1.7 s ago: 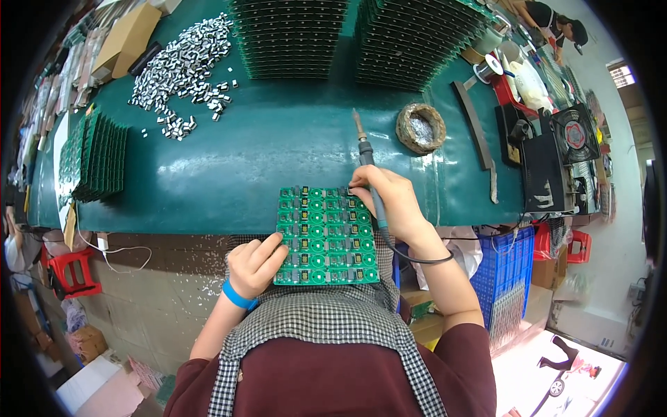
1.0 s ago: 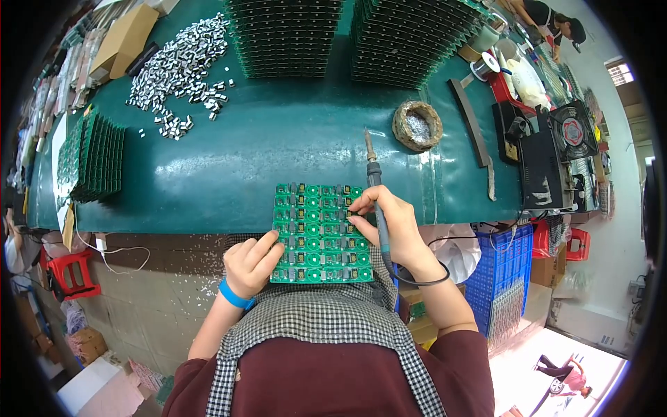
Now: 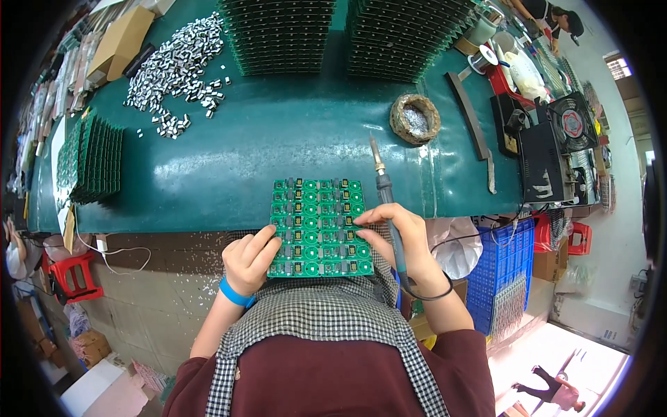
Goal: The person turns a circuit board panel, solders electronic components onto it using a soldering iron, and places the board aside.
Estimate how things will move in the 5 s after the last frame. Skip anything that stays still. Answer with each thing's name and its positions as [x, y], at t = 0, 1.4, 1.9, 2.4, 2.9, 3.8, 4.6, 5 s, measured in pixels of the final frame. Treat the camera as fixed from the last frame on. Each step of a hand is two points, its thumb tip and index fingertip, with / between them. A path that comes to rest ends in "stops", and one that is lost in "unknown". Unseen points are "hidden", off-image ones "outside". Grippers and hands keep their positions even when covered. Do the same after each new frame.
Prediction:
green circuit board panel: [320, 227] [323, 211] [320, 215] [320, 214] [319, 215] [311, 200] [333, 150] [333, 150]
soldering iron: [386, 196] [419, 189] [407, 184] [386, 178] [390, 174] [406, 173] [432, 179] [413, 170]
left hand: [271, 251]/[276, 238] [264, 223]/[272, 202] [263, 230]/[270, 217] [262, 229]/[268, 214] [264, 230]/[269, 215] [261, 208]/[247, 196] [205, 141]/[209, 136] [318, 148]/[317, 140]
right hand: [361, 232]/[369, 217] [378, 211]/[394, 200] [371, 213]/[384, 197] [360, 204]/[369, 190] [360, 203]/[373, 183] [368, 196]/[388, 185] [401, 203]/[415, 178] [424, 186]/[420, 170]

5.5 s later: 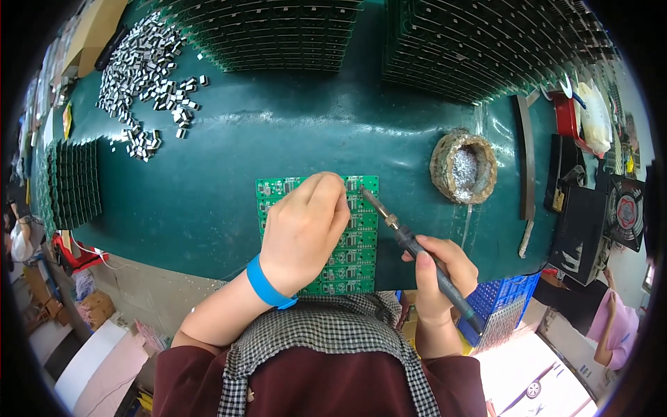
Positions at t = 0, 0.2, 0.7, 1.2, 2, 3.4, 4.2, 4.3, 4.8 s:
soldering iron: [417, 250] [413, 248] [407, 246] [402, 256] [402, 265] [401, 292] [396, 304] [402, 300] [407, 306]
thin solder wire: [347, 188] [348, 187] [350, 187] [352, 193] [351, 206] [355, 233] [351, 246] [346, 242] [341, 253]
left hand: [336, 200]/[336, 191] [338, 199]/[338, 189] [336, 199]/[335, 189] [340, 198]/[343, 192] [337, 215]/[342, 204] [339, 240]/[342, 233] [340, 250]/[343, 245] [336, 248]/[339, 242] [331, 258]/[336, 251]
right hand: [413, 253]/[419, 240] [408, 251]/[416, 237] [406, 253]/[411, 237] [396, 263]/[406, 249] [406, 267]/[411, 257] [401, 295]/[406, 288] [399, 307]/[401, 298] [403, 305]/[407, 296] [407, 312]/[412, 303]

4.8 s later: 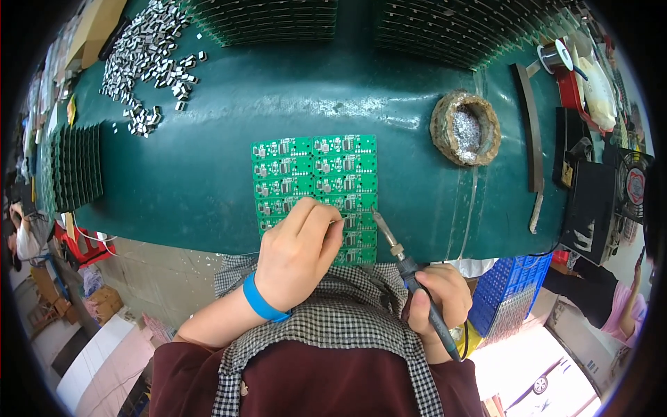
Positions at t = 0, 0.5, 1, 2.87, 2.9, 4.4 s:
soldering iron: [412, 277] [399, 283] [401, 297] [395, 309] [395, 309] [409, 317]
thin solder wire: [340, 220] [347, 222] [347, 236] [350, 252] [350, 252] [351, 274]
left hand: [330, 227]/[334, 217] [337, 231]/[339, 224] [335, 242]/[339, 235] [338, 259]/[343, 255] [339, 259]/[343, 255] [335, 274]/[339, 272]
right hand: [413, 284]/[418, 273] [404, 291]/[406, 277] [403, 302]/[408, 293] [399, 313]/[401, 305] [398, 313]/[400, 305] [417, 323]/[420, 313]

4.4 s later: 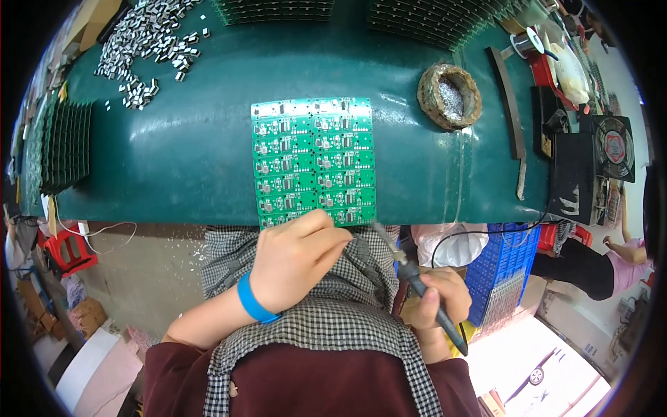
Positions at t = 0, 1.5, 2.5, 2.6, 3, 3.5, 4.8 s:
soldering iron: [415, 280] [350, 164] [346, 185] [345, 185] [343, 187] [347, 197] [453, 246]
thin solder wire: [351, 239] [284, 117] [288, 137] [289, 137] [290, 136] [285, 143] hidden
left hand: [334, 240]/[338, 236] [275, 129]/[271, 118] [277, 147]/[278, 138] [276, 146]/[277, 137] [279, 147]/[279, 135] [272, 152]/[271, 145] unknown
right hand: [424, 285]/[425, 276] [355, 174]/[361, 157] [355, 195]/[361, 183] [354, 195]/[359, 183] [348, 198]/[350, 185] [358, 208]/[361, 194] [462, 257]/[464, 242]

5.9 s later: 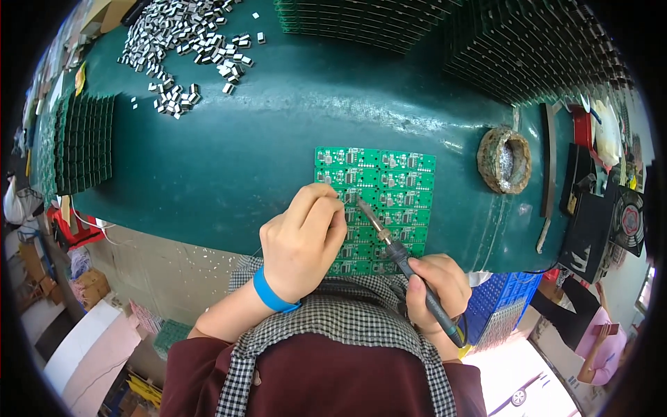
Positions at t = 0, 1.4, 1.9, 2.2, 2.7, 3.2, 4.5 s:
soldering iron: [404, 263] [406, 280] [398, 280] [394, 286] [395, 282] [393, 294] [389, 309]
thin solder wire: [346, 205] [345, 225] [347, 218] [352, 220] [347, 218] [344, 238] [349, 253]
left hand: [336, 210]/[334, 211] [331, 230]/[334, 223] [334, 227]/[338, 219] [336, 230]/[342, 221] [333, 225]/[339, 219] [331, 244]/[335, 240] [335, 259]/[343, 254]
right hand: [406, 271]/[414, 260] [409, 288]/[416, 278] [399, 289]/[406, 278] [395, 296]/[402, 287] [396, 291]/[403, 281] [398, 302]/[403, 295] [392, 315]/[395, 310]

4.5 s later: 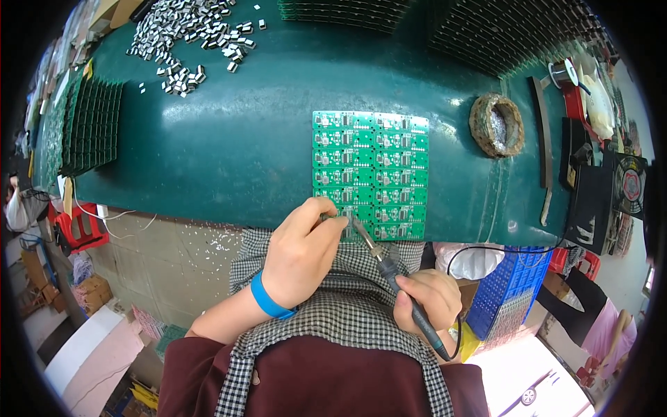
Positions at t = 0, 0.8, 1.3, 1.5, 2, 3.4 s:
green circuit board panel: [372, 174] [372, 174] [372, 174] [372, 174] [372, 174] [70, 110]
soldering iron: [394, 278] [392, 292] [411, 295] [399, 288] [449, 283] hidden
thin solder wire: [349, 220] [347, 232] [317, 224] [312, 223] hidden hidden
left hand: [336, 228]/[343, 219] [335, 240]/[341, 233] [313, 229]/[313, 225] [306, 224]/[308, 219] [306, 212]/[306, 205] [60, 150]/[61, 142]
right hand: [398, 286]/[400, 278] [395, 298]/[398, 292] [415, 303]/[419, 295] [407, 294]/[410, 288] [453, 297]/[455, 283] unknown

